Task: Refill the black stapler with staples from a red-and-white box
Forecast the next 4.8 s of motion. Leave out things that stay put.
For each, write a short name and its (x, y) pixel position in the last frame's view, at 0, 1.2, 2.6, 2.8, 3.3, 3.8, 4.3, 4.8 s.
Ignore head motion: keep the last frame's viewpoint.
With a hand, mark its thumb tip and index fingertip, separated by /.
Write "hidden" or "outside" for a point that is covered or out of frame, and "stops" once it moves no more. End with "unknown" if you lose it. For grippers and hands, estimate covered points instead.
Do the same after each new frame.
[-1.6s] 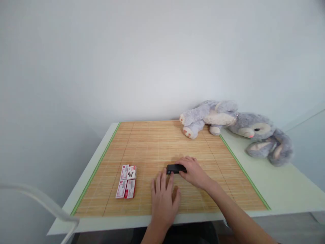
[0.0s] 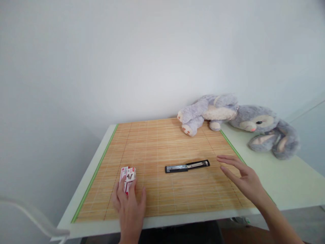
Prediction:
black stapler: (187, 166) (187, 166) (187, 166) (187, 166) (187, 166) (187, 166) (187, 166) (190, 176)
red-and-white staple box with staple picture: (130, 188) (184, 186) (174, 187) (180, 187) (184, 185) (183, 187) (182, 186) (184, 190)
left hand: (142, 189)/(139, 179) (176, 196)/(177, 183) (171, 193)/(170, 185) (170, 193)/(170, 184) (171, 193)/(171, 183) (179, 194)/(178, 185) (171, 177)/(167, 164) (175, 182)/(175, 174)
right hand: (223, 169)/(219, 161) (194, 183)/(192, 190) (177, 185)/(178, 188) (183, 181)/(184, 184) (194, 184)/(194, 183) (189, 191)/(185, 184) (184, 186)/(180, 183) (181, 177)/(179, 177)

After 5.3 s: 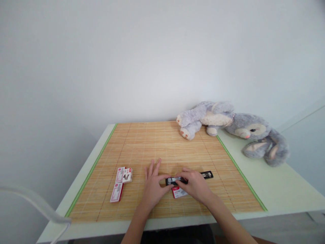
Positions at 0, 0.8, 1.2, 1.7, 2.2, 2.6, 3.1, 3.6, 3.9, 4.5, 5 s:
black stapler: (186, 179) (186, 180) (184, 179) (188, 178) (178, 179) (175, 180) (178, 180) (183, 171) (184, 170) (186, 176) (182, 180)
red-and-white staple box with staple picture: (179, 192) (179, 192) (179, 192) (179, 192) (179, 192) (179, 192) (179, 192) (179, 192) (181, 192) (169, 184) (173, 187)
left hand: (172, 185)/(172, 177) (172, 186)/(172, 177) (172, 186)/(172, 177) (172, 186)/(171, 177) (173, 186)/(173, 177) (173, 186)/(172, 179) (173, 185)/(171, 176) (170, 183)/(171, 174) (182, 202)/(182, 182) (174, 199)/(170, 175) (176, 199)/(175, 179)
right hand: (178, 180)/(175, 180) (181, 186)/(180, 183) (188, 183)/(185, 175) (205, 179)/(202, 172) (185, 179)/(184, 175) (177, 185)/(174, 180) (178, 184)/(175, 173) (182, 174)/(181, 169) (183, 172)/(184, 169) (186, 186)/(187, 173) (189, 195)/(184, 181)

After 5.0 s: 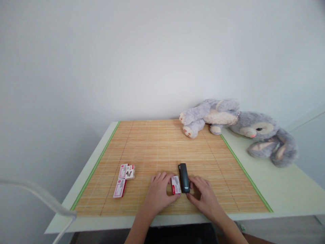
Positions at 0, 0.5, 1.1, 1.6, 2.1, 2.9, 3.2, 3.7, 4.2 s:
red-and-white staple box with bordered label: (123, 171) (123, 171) (123, 171) (139, 170) (176, 185) (177, 186) (177, 186) hidden hidden
red-and-white staple box with bordered label: (119, 188) (119, 188) (119, 188) (119, 188) (119, 188) (119, 188) (119, 189) (175, 184) (178, 185)
left hand: (178, 196)/(177, 177) (180, 196)/(181, 179) (126, 179)/(119, 171) (143, 174)/(135, 166) (178, 191)/(173, 176) (148, 184)/(145, 179) (126, 188)/(120, 182) (180, 186)/(175, 175) (178, 182)/(177, 178)
right hand: (191, 193)/(187, 179) (190, 195)/(186, 181) (192, 198)/(190, 176) (191, 197)/(189, 175) (189, 197)/(188, 176) (183, 197)/(184, 177) stops

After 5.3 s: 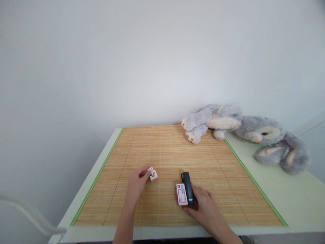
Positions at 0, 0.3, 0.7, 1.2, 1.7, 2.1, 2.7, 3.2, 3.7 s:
black stapler: (188, 188) (187, 188) (187, 188) (188, 189) (203, 184) (228, 183) stops
red-and-white staple box with bordered label: (181, 194) (181, 194) (181, 194) (182, 194) (198, 190) (226, 190) stops
small white box with stapler picture: (152, 174) (173, 175) (178, 177) (178, 178) (193, 175) (215, 175) stops
left hand: (151, 171)/(150, 168) (172, 173)/(170, 168) (177, 175)/(177, 172) (181, 193)/(173, 179) (205, 199)/(188, 178) (236, 205)/(213, 178) (219, 195)/(215, 174) (218, 194)/(215, 173) (166, 191)/(161, 174)
right hand: (188, 207)/(186, 188) (188, 206)/(186, 190) (188, 206)/(185, 192) (190, 207)/(183, 187) (207, 202)/(198, 188) (234, 201)/(224, 188) (232, 202)/(225, 187) (232, 200)/(225, 181) (187, 205)/(187, 183)

